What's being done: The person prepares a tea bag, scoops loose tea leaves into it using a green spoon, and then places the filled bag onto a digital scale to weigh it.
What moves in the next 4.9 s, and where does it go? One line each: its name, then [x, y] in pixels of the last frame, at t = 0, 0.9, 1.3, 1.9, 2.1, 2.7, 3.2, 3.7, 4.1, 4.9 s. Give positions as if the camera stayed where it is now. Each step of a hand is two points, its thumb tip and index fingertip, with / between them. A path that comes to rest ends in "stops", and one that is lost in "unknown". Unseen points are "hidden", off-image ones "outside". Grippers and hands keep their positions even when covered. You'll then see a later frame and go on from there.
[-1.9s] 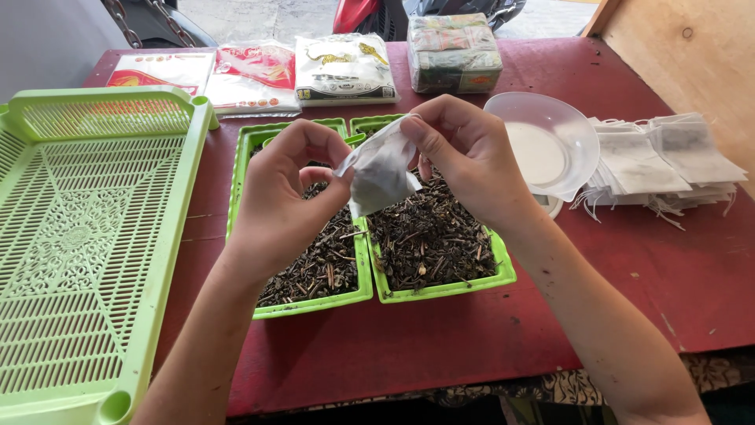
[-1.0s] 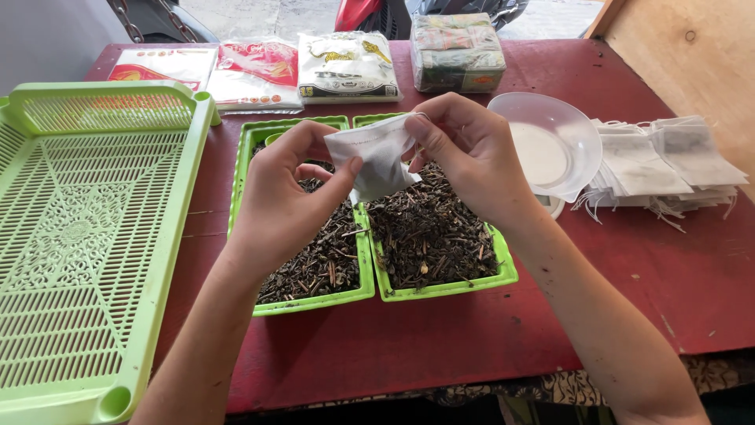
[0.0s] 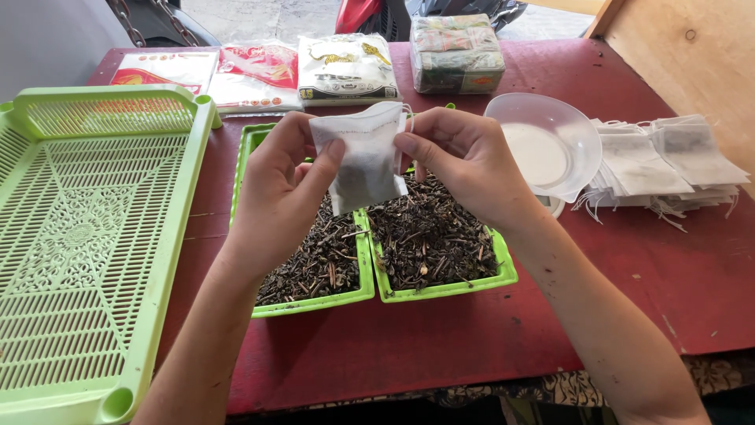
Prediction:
filled white drawstring tea bag: [362, 159] [350, 182] [347, 178] [351, 183] [362, 190] [402, 183] [380, 174] [377, 190] [363, 191] [346, 172]
left hand: [340, 146]/[338, 148] [353, 153]/[336, 153] [355, 151]/[331, 114] [356, 155]/[355, 142] [359, 158]/[359, 147] [381, 172]/[364, 179] [349, 156]/[342, 155] [368, 164]/[351, 155] [368, 163]/[358, 165] [345, 147]/[336, 139]
right hand: [398, 144]/[399, 147] [382, 156]/[374, 162] [406, 132]/[401, 157] [425, 119]/[423, 147] [430, 113]/[422, 135] [441, 103]/[436, 125] [443, 104]/[438, 128] [428, 116]/[420, 138] [432, 111]/[422, 135] [440, 105]/[433, 123]

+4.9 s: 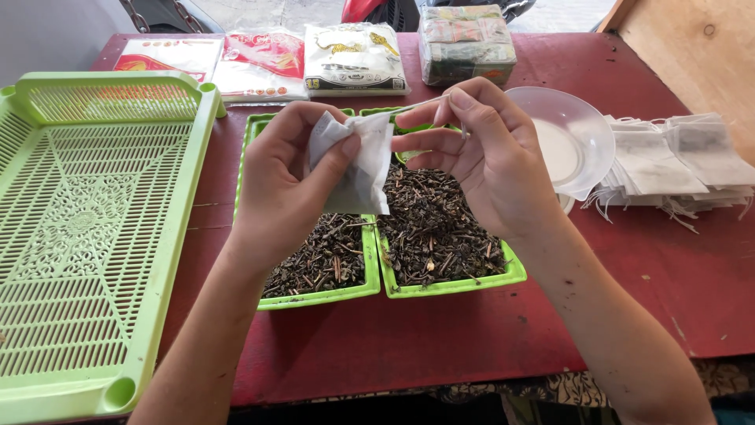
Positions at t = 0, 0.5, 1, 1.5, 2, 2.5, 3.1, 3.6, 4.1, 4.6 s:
filled white drawstring tea bag: [356, 166] [357, 172] [359, 171] [346, 164] [348, 156] [347, 188] [347, 181] [355, 181] [393, 191] [387, 191]
left hand: [355, 140]/[347, 132] [351, 155]/[345, 141] [361, 150]/[349, 130] [336, 125]/[322, 118] [336, 129]/[313, 125] [366, 149]/[358, 147] [363, 145]/[353, 146] [368, 160]/[364, 148] [388, 213]/[391, 184] [385, 183]/[382, 161]
right hand: [455, 99]/[448, 118] [467, 90]/[461, 117] [455, 97]/[452, 118] [461, 96]/[456, 118] [407, 132]/[397, 153] [421, 120]/[410, 137] [462, 91]/[455, 111] [478, 83]/[468, 108] [495, 69]/[473, 87] [473, 155]/[461, 179]

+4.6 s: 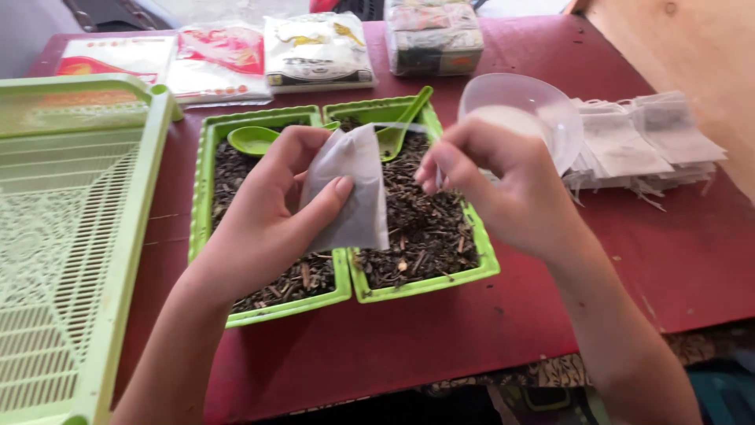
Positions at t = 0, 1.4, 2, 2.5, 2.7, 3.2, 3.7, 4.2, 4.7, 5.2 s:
filled white drawstring tea bag: [350, 194] [532, 136] [555, 124] [553, 105] [552, 103] [537, 103] [528, 138] stops
left hand: [348, 185]/[344, 162] [520, 114]/[509, 116] [546, 104]/[535, 102] [533, 105]/[524, 98] [528, 125]/[529, 113] [503, 106]/[506, 97] [490, 145]/[505, 140] [487, 167]/[490, 157] [493, 170]/[491, 158] [494, 170]/[496, 150]
right hand: [436, 151]/[427, 176] [530, 233]/[529, 199] [616, 149]/[619, 154] [558, 89]/[565, 81] [553, 90]/[569, 82] [547, 103]/[551, 100] [572, 141]/[547, 138] [549, 126]/[538, 116] [560, 116]/[554, 115] [557, 114]/[553, 111]

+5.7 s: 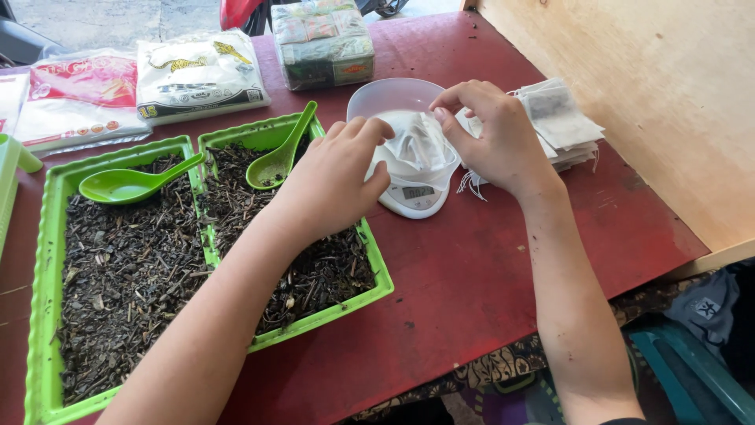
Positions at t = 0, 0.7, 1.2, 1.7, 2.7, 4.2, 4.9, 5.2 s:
filled white drawstring tea bag: [413, 144] [413, 144] [413, 144] [410, 127] [394, 115] stops
left hand: [382, 166]/[385, 144] [373, 161]/[375, 134] [375, 159]/[382, 136] [398, 144]/[399, 114] [370, 112]/[370, 100] [377, 110]/[367, 110] [360, 93]/[350, 83] [363, 99]/[354, 90]
right hand: [439, 111]/[434, 109] [433, 128]/[434, 116] [421, 173]/[442, 155] [429, 107]/[430, 104] [411, 115]/[407, 102] [416, 102]/[411, 95] [481, 72]/[470, 72] [469, 77]/[460, 80]

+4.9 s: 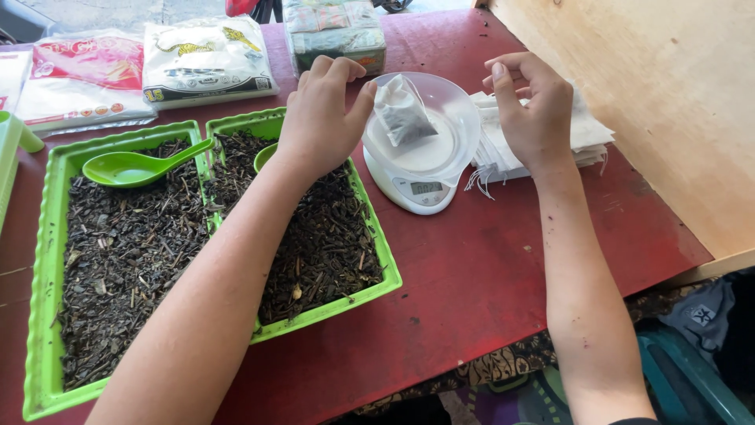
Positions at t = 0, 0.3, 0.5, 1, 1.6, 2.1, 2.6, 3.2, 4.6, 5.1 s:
filled white drawstring tea bag: [402, 112] [402, 112] [402, 112] [402, 112] [399, 109] [404, 102] [424, 74] [404, 143] outside outside
left hand: [374, 85]/[363, 74] [376, 91]/[367, 82] [379, 92]/[370, 86] [379, 92]/[370, 92] [389, 111]/[374, 114] [397, 115]/[384, 121] [411, 96]/[396, 85] [413, 106]/[386, 104] outside outside
right hand: [498, 68]/[487, 69] [485, 73]/[476, 76] [479, 77]/[471, 80] [470, 82]/[461, 86] [407, 120]/[423, 68] [401, 131]/[410, 72] [409, 109]/[451, 30] [424, 116]/[428, 116] outside outside

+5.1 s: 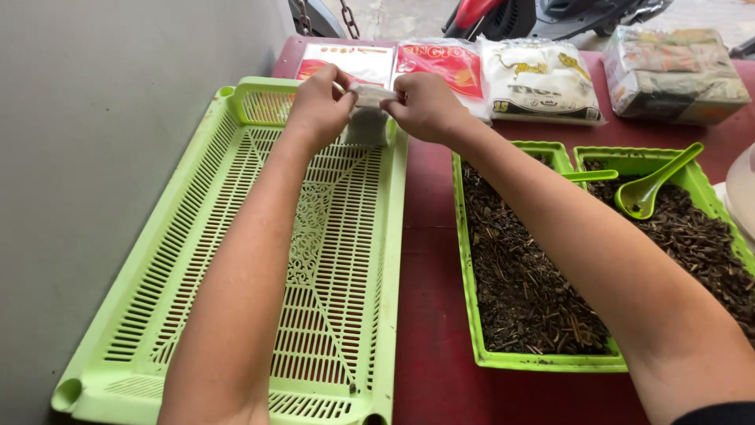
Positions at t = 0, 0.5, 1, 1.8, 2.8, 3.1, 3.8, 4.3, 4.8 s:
filled white drawstring tea bag: [368, 117] [362, 118] [366, 118] [383, 116] [383, 116] [383, 116] hidden hidden hidden
left hand: [355, 92]/[350, 93] [350, 98]/[335, 97] [355, 84]/[350, 116] [670, 155]/[601, 210] outside outside outside outside outside
right hand: [381, 103]/[402, 111] [379, 95]/[404, 117] [387, 89]/[397, 94] outside outside outside outside outside outside

